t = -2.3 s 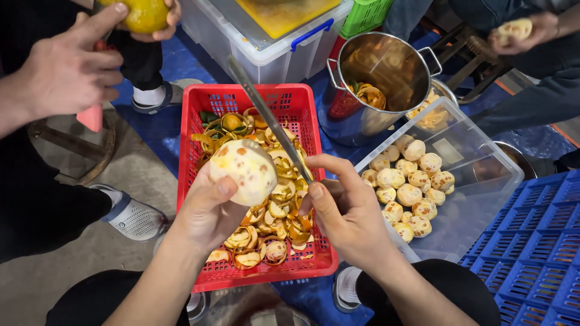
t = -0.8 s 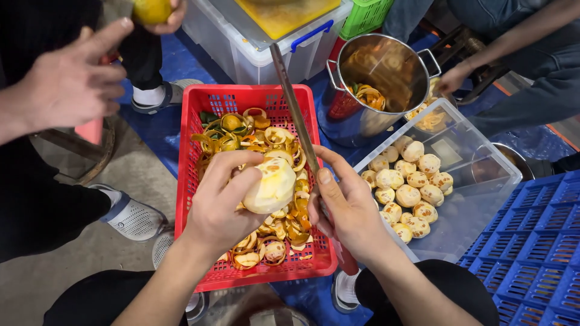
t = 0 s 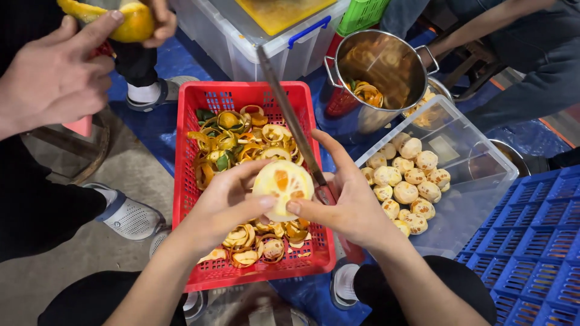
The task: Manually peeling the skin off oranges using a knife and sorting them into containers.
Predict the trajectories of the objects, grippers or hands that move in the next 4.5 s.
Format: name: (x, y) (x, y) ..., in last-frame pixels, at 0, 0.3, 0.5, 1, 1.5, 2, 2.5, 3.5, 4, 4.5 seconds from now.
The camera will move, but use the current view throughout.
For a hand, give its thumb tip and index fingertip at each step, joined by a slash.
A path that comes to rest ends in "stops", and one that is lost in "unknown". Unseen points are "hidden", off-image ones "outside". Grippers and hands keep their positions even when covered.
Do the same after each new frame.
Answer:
cleaver with a pink handle: (300, 140) (308, 137) (272, 152) (254, 169) (259, 167) (253, 181) (253, 180) (252, 195) (248, 212) (262, 167)
pale peeled orange: (283, 190) (263, 175) (250, 166) (256, 163) (260, 170) (266, 170) (255, 166) (250, 180) (244, 195) (270, 225)
left hand: (273, 200)/(279, 163) (269, 182)/(258, 165) (254, 166)/(247, 156) (250, 167)/(249, 153) (263, 175)/(259, 152) (265, 176)/(266, 165) (272, 143)/(280, 139) (236, 204)/(266, 176) (226, 235)/(241, 169) (274, 247)/(285, 230)
right hand: (291, 205)/(306, 135) (303, 179)/(331, 119) (300, 190)/(300, 144) (276, 204)/(290, 151) (287, 201)/(297, 142) (280, 211)/(298, 148) (286, 211)/(298, 150) (292, 224)/(295, 159) (293, 236)/(292, 166) (302, 206)/(296, 155)

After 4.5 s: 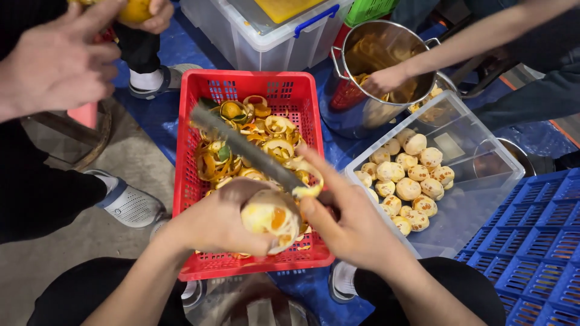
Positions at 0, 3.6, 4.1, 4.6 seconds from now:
cleaver with a pink handle: (263, 161) hidden hidden (400, 211)
green-tinged orange: hidden outside outside (388, 262)
green leaf: hidden hidden outside (392, 232)
left hand: (273, 243)/(284, 226) outside outside (402, 306)/(385, 230)

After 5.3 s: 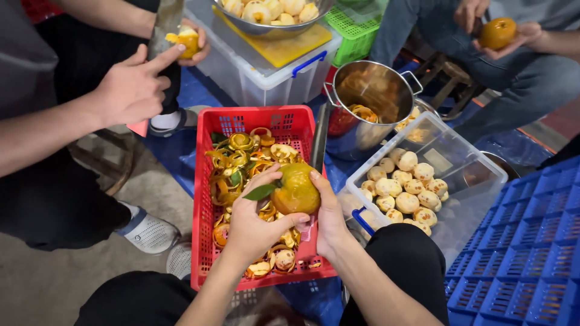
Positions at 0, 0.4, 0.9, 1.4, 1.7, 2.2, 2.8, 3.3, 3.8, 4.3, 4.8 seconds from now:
cleaver with a pink handle: (317, 158) (316, 156) (325, 160) (323, 158) (319, 158) (328, 162) (307, 150) (311, 172) (287, 189) (263, 198) (261, 199)
green-tinged orange: (296, 189) (295, 186) (303, 189) (305, 185) (305, 190) (295, 197) (304, 182) (234, 178) (238, 194) (242, 195) (243, 197)
green leaf: (260, 192) (263, 205) (267, 204) (273, 196) (256, 193) (232, 187) (234, 174) stops
left hand: (307, 217)/(281, 171) (307, 210)/(277, 177) (319, 213)/(287, 183) (314, 206)/(292, 179) (286, 183)/(288, 180) (261, 175)/(265, 176) (289, 189)/(279, 160) (209, 174)/(216, 158) (232, 181)/(226, 179) (244, 190)/(222, 179) (247, 201)/(221, 182)
right hand: (307, 171)/(292, 177) (306, 164)/(293, 170) (314, 163)/(299, 169) (326, 164)/(297, 184) (323, 164)/(298, 186) (313, 184)/(299, 172) (331, 165)/(297, 182) (298, 177)/(293, 170) (299, 208)/(288, 189) (294, 226)/(280, 200) (287, 231)/(277, 201)

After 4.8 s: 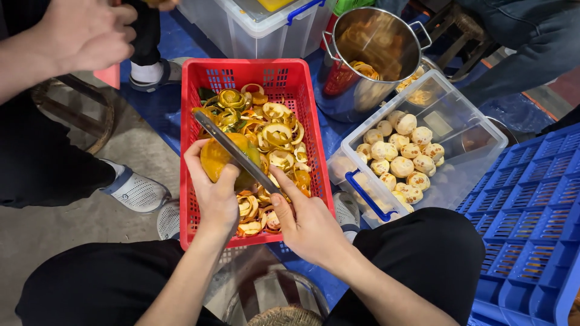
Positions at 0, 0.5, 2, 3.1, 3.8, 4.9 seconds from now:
cleaver with a pink handle: (248, 164) (245, 158) (258, 153) (302, 112) (365, 143) (413, 158)
green-tinged orange: (230, 160) (239, 165) (237, 186) (284, 153) (360, 84) (425, 90)
left hand: (234, 165)/(206, 142) (242, 167)/(215, 143) (213, 152)/(254, 169) (251, 122)/(297, 144) (249, 183)/(233, 179) (306, 184)/(312, 184)
right hand: (275, 199)/(266, 167) (275, 189)/(272, 153) (291, 184)/(264, 179) (312, 132)/(294, 144) (392, 65)/(358, 77) (465, 76)/(410, 84)

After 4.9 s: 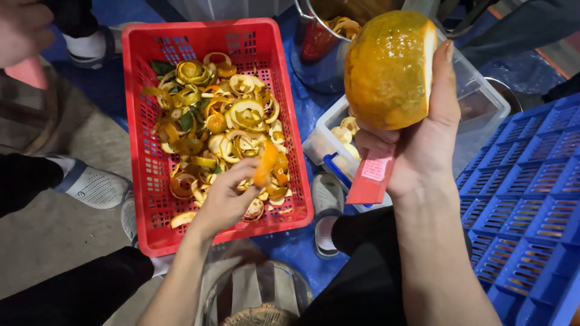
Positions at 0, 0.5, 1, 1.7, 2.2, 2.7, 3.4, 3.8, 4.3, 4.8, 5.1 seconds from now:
cleaver with a pink handle: (375, 168) (415, 179) (463, 176) (457, 171) (467, 168) (464, 171) (449, 174) (426, 160) (406, 155) (411, 163) (415, 165)
green-tinged orange: (391, 71) (443, 86) (525, 90) (523, 83) (539, 85) (527, 95) (509, 93) (477, 73) (447, 66) (456, 74) (460, 76)
wide strip of orange peel: (266, 165) (252, 181) (289, 213) (274, 183) (282, 181) outside hidden hidden hidden hidden hidden
short curl of orange peel: hidden hidden hidden hidden hidden hidden hidden hidden (241, 155) (240, 156) (237, 135)
left hand: (262, 185)/(268, 185) (240, 208)/(236, 206) (283, 205)/(285, 214) (276, 193)/(264, 184) (281, 171)/(271, 178) (378, 7)/outside (226, 185)/(213, 182) (234, 153)/(223, 159) (227, 149)/(229, 141) (240, 158)/(238, 148) (237, 158)/(233, 158)
right hand: (449, 48)/(373, 59) (511, 67)/(427, 78) outside/(500, 82) outside/(482, 90) (573, 93)/(487, 90) outside/(491, 98) (549, 96)/(462, 99) (501, 78)/(428, 83) (474, 65)/(404, 78) (488, 72)/(418, 82) (495, 75)/(423, 82)

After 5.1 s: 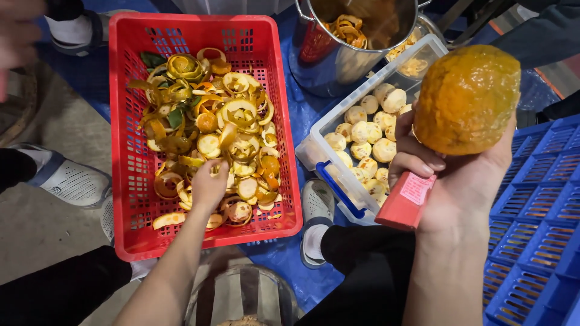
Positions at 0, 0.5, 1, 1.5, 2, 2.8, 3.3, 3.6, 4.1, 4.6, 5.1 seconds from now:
cleaver with a pink handle: (412, 190) (408, 187) (404, 190) (410, 196) (411, 197) (399, 197) (402, 194) (399, 196) (405, 198) (423, 201) (431, 202)
green-tinged orange: (467, 100) (457, 95) (453, 99) (461, 105) (461, 103) (445, 103) (447, 99) (444, 101) (451, 105) (478, 109) (488, 118)
round cap of orange peel: hidden (214, 181) (226, 186) (149, 148) stops
long strip of orange peel: hidden hidden hidden (210, 222) (210, 222) (210, 222) (212, 216) (210, 196) (239, 173) (264, 199) outside
left hand: (226, 162)/(222, 161) (212, 186)/(213, 185) (215, 188)/(221, 178) (198, 204)/(201, 204) (213, 209)/(207, 215) (200, 202)/(198, 209) (219, 194)/(203, 211) (207, 186)/(206, 169) (218, 158)/(221, 157) (257, 184)/(255, 182) (326, 51)/(311, 63)
right hand: (505, 103)/(425, 102) (490, 98)/(418, 102) (490, 99)/(411, 103) (497, 109)/(416, 110) (490, 108)/(415, 113) (474, 108)/(400, 110) (470, 107)/(407, 110) (479, 103)/(397, 107) (501, 103)/(418, 113) (532, 109)/(437, 120) (548, 117)/(458, 120)

